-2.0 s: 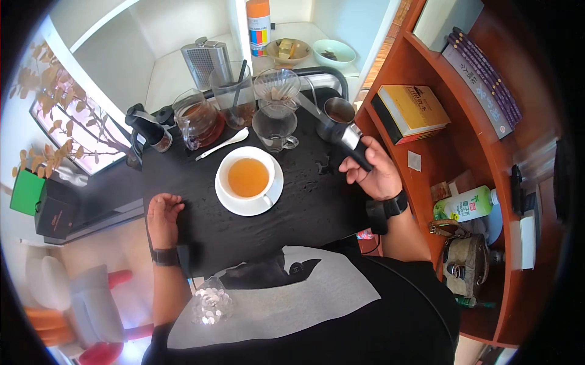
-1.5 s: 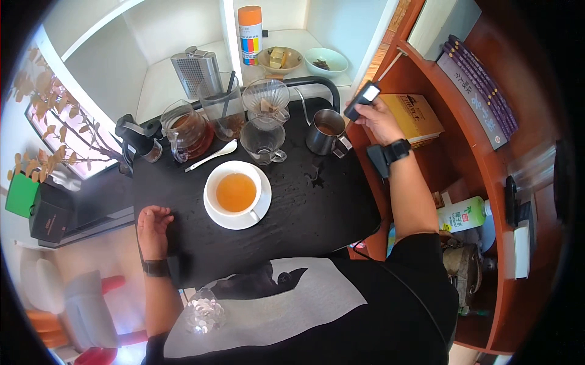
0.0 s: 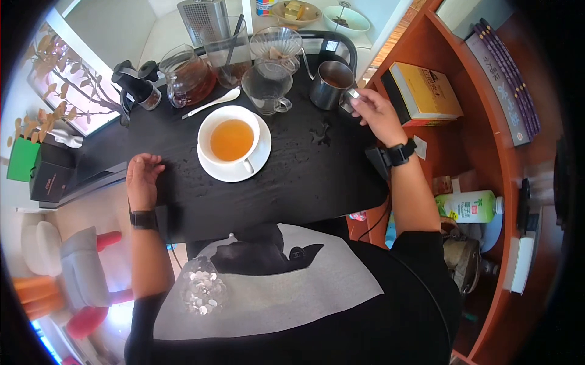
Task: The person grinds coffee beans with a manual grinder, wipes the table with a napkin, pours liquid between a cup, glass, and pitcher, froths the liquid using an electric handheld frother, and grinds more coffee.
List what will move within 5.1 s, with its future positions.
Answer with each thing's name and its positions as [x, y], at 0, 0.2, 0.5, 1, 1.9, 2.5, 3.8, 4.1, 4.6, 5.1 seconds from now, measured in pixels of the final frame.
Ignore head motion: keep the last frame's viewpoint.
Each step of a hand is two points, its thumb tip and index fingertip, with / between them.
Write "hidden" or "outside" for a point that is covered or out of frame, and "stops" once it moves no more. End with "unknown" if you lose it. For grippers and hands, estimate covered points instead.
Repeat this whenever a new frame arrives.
white ceramic cup: [229, 137] [229, 137] [229, 137] [230, 137] [235, 134] [298, 114] [378, 82] [380, 76] [383, 69] [375, 68]
steel gooseneck pitcher: [332, 85] [331, 88] [327, 107] stops
right hand: [355, 100]/[352, 94] [348, 106]/[346, 107] [349, 129]/[346, 129] [253, 177]/[260, 161] [266, 145]/[263, 156] [353, 124]/[345, 145] [417, 81]/[412, 99] [418, 75]/[416, 90] [418, 67]/[420, 84] [408, 67]/[413, 81]

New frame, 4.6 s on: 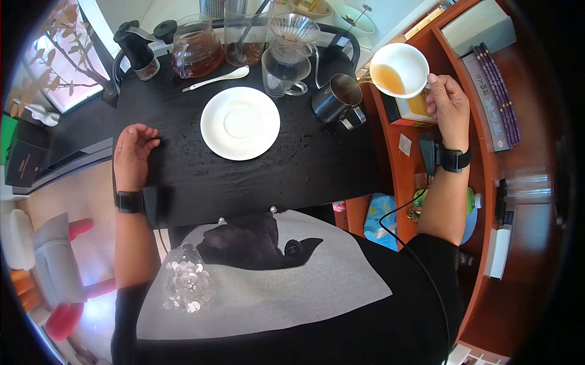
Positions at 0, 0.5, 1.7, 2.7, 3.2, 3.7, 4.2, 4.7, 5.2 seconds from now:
white ceramic cup: [399, 71] [394, 69] [330, 89] [241, 111] [241, 111] [241, 111] [242, 111] [222, 114] [222, 114]
right hand: [430, 76]/[429, 90] [424, 75]/[424, 86] [379, 100]/[369, 115] [277, 123]/[270, 139] [274, 126]/[269, 137] [275, 128]/[275, 135] [284, 121]/[284, 117] [298, 127]/[298, 113] [355, 117]/[355, 118]

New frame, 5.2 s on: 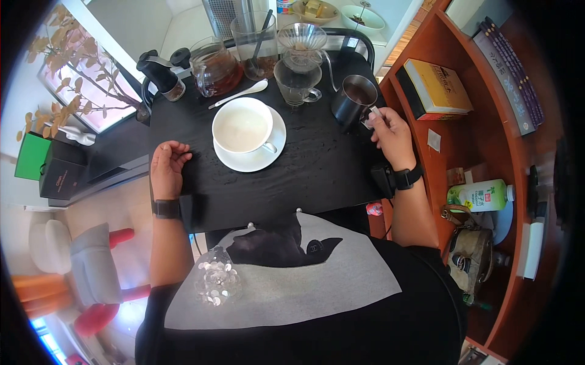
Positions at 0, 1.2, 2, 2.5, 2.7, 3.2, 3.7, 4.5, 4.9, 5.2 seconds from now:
steel gooseneck pitcher: [354, 99] [366, 100] [359, 95] [359, 95] [359, 95] [359, 95] [359, 95] [359, 95] [359, 95] [363, 100]
clear glass mug: [298, 82] [298, 82] [286, 87] [285, 93] stops
clear ribbed cone dripper: [302, 45] [302, 45] [302, 45] [301, 44] [302, 44] [314, 39] [318, 34] [284, 62] stops
right hand: [371, 116]/[373, 118] [388, 118]/[387, 123] [299, 87]/[305, 73] [316, 53]/[319, 38] [314, 52]/[314, 44] [330, 46]/[328, 43] [335, 43]/[333, 40] [310, 78]/[308, 71] [394, 83]/[399, 70] [390, 121]/[391, 117]

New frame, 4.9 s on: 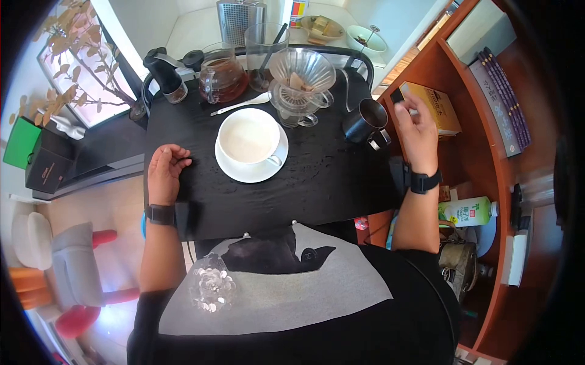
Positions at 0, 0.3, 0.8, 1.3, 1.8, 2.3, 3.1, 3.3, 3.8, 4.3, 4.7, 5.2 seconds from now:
steel gooseneck pitcher: [366, 121] [366, 121] [371, 124] [405, 97] [397, 107] [423, 136] [414, 129] [413, 124] [403, 115] [391, 90] [383, 80] [384, 83]
small brown tea bag: [299, 83] [299, 83] [299, 83] [299, 83] [299, 83] [299, 83] [314, 72] [316, 63] [309, 57] [304, 57] [303, 70] [300, 83]
left hand: [166, 148]/[177, 149] [165, 147]/[176, 148] [165, 147]/[175, 148] [166, 148]/[176, 149] [196, 90]/[201, 87] [295, 65]/[294, 62] [305, 50]/[299, 51] [301, 44]/[292, 46] [308, 40]/[289, 35] [298, 40]/[288, 41] [303, 49]/[295, 55] [298, 41]/[288, 47]
right hand: [396, 108]/[401, 96] [387, 142]/[387, 138] [393, 136]/[388, 144] [441, 107]/[443, 118] [429, 127]/[425, 133] [450, 161]/[448, 167] [445, 154]/[441, 154] [446, 149]/[444, 153] [443, 140]/[441, 145] [437, 112]/[438, 118] [433, 99]/[437, 105] [435, 101]/[437, 106]

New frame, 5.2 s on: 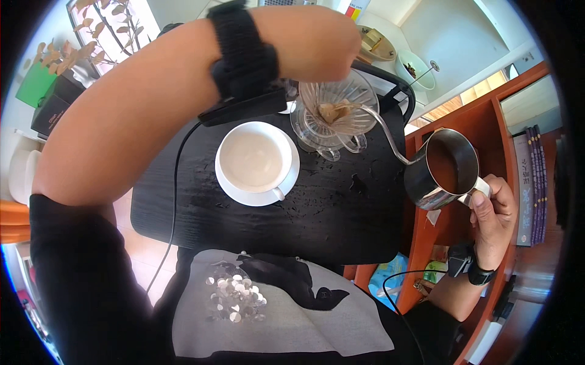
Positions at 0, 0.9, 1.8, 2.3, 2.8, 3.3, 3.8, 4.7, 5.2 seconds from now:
steel gooseneck pitcher: [441, 170] [447, 169] [449, 167] [454, 172] [455, 177] [455, 174] [454, 174] [449, 175] [447, 176]
left hand: [349, 62]/[333, 65] [161, 184]/[153, 199] [151, 179]/[152, 196] stops
right hand: [480, 190]/[478, 193] [484, 189]/[485, 189] [491, 182]/[491, 193] [494, 187]/[495, 199] [495, 192]/[495, 202] [496, 189]/[495, 200] [496, 188]/[495, 197] [491, 187]/[490, 198] [489, 188]/[489, 198]

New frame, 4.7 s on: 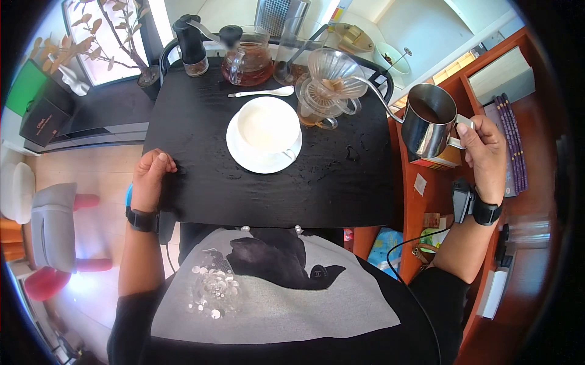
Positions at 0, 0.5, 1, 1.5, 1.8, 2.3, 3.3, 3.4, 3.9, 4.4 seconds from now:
steel gooseneck pitcher: [428, 121] [426, 122] [424, 122] [423, 123] [423, 122] [420, 122] [416, 119] [415, 119] [409, 122] [401, 133]
right hand: [462, 124]/[464, 134] [460, 125]/[463, 134] [457, 125]/[461, 134] [457, 125]/[460, 134] [456, 124]/[459, 134] [453, 123]/[457, 134] [450, 121]/[454, 130] [449, 120]/[453, 130] [446, 124]/[448, 133] [438, 143]/[436, 151]

